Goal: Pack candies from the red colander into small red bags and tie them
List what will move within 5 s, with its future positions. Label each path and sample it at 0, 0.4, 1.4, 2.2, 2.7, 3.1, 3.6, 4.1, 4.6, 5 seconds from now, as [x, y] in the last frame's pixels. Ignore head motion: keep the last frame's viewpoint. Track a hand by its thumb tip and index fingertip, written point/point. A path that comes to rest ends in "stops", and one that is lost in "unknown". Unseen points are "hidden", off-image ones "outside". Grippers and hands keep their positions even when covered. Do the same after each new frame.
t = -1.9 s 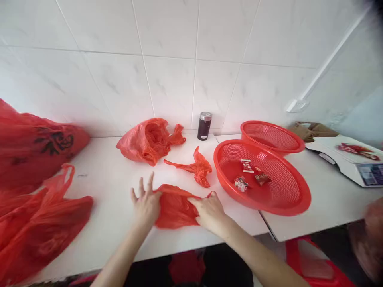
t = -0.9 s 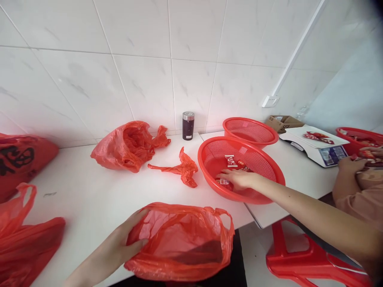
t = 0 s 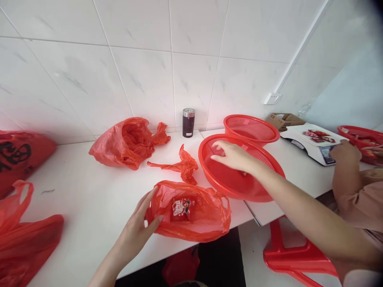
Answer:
small red plastic bag: [189, 212] [187, 213] [171, 211] [150, 195] [145, 213] [135, 258] [145, 231] [157, 213] [148, 225] [151, 207]
handful of red and white candy packets: [236, 163] [236, 162] [167, 207] hidden hidden hidden hidden hidden hidden hidden
left hand: [158, 214]/[156, 188] [145, 219]/[136, 197] [130, 215]/[133, 221] [74, 192]/[79, 169] [37, 174]/[51, 182] [153, 232]/[164, 187] [141, 182]/[148, 201] [129, 202]/[144, 196] [124, 223]/[136, 202] [130, 219]/[140, 213]
right hand: [214, 160]/[214, 149] [228, 167]/[230, 156] [186, 212]/[176, 197] [206, 164]/[215, 159] [213, 156]/[205, 156] [150, 196]/[136, 198] [153, 213]/[154, 212] [149, 183]/[139, 184] [162, 166]/[169, 175] [160, 172]/[161, 177]

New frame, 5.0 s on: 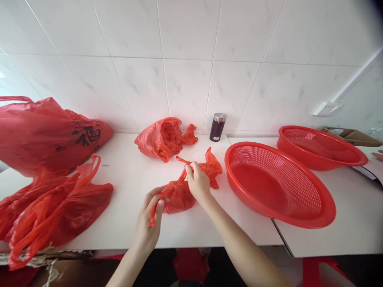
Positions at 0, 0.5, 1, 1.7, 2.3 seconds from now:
small red plastic bag: [177, 196] [177, 194] [178, 192] [178, 190] [176, 185]
left hand: [162, 199]/[169, 198] [156, 192]/[161, 189] [162, 182]/[163, 184] [156, 186]/[158, 182] [146, 170]/[148, 166]
right hand: [189, 167]/[188, 172] [193, 169]/[194, 171] [193, 171]/[195, 172] [201, 168]/[201, 169] [207, 164]/[205, 167]

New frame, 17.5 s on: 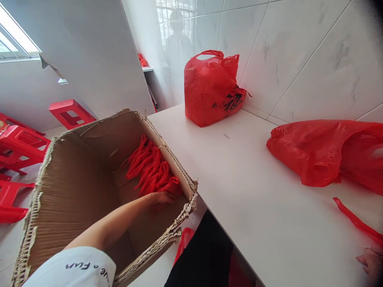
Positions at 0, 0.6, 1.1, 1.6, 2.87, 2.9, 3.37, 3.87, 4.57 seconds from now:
small red plastic bag: [362, 225] [362, 225] [362, 225] [362, 225] [341, 225] [342, 225] [348, 227] [337, 221] [337, 217]
red plastic bag of spare bags: [326, 151] [326, 151] [326, 151] [326, 151] [293, 141] [294, 141] [329, 161] [326, 160] [372, 123]
bunch of tied red bags: [148, 166] [151, 175] [149, 182] [166, 168] hidden hidden hidden hidden hidden

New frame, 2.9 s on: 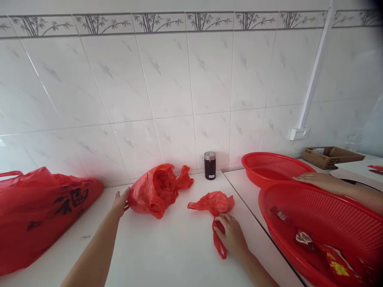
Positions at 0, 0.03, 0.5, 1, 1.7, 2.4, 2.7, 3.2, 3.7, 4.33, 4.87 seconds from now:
small red plastic bag: [215, 206] [215, 206] [217, 205] [213, 207] [211, 205] [211, 206] [214, 206] [214, 206] [211, 205] [190, 239] [187, 257]
red plastic bag of spare bags: [153, 191] [153, 190] [174, 188] [171, 190] [153, 173] [156, 170] [148, 169] [139, 186] stops
bunch of crumpled red bags: hidden hidden hidden hidden hidden [188, 175] [180, 195] [182, 189] [176, 184] [173, 186] [173, 186]
left hand: [131, 187]/[126, 190] [131, 187]/[127, 191] [154, 188]/[155, 193] [161, 185]/[160, 186] [162, 153]/[156, 153] [154, 151]/[147, 151] [144, 155]/[137, 155] [177, 212]/[181, 200] [180, 195]/[181, 194] [164, 252]/[168, 241] [157, 254]/[156, 245]
right hand: [219, 226]/[215, 222] [219, 226]/[215, 223] [218, 225]/[216, 224] [218, 225]/[216, 224] [219, 225]/[217, 224] [218, 224]/[217, 223] [218, 224]/[216, 223] [218, 224]/[216, 223] [219, 223]/[216, 224] [239, 241]/[234, 241] [215, 267]/[202, 238]

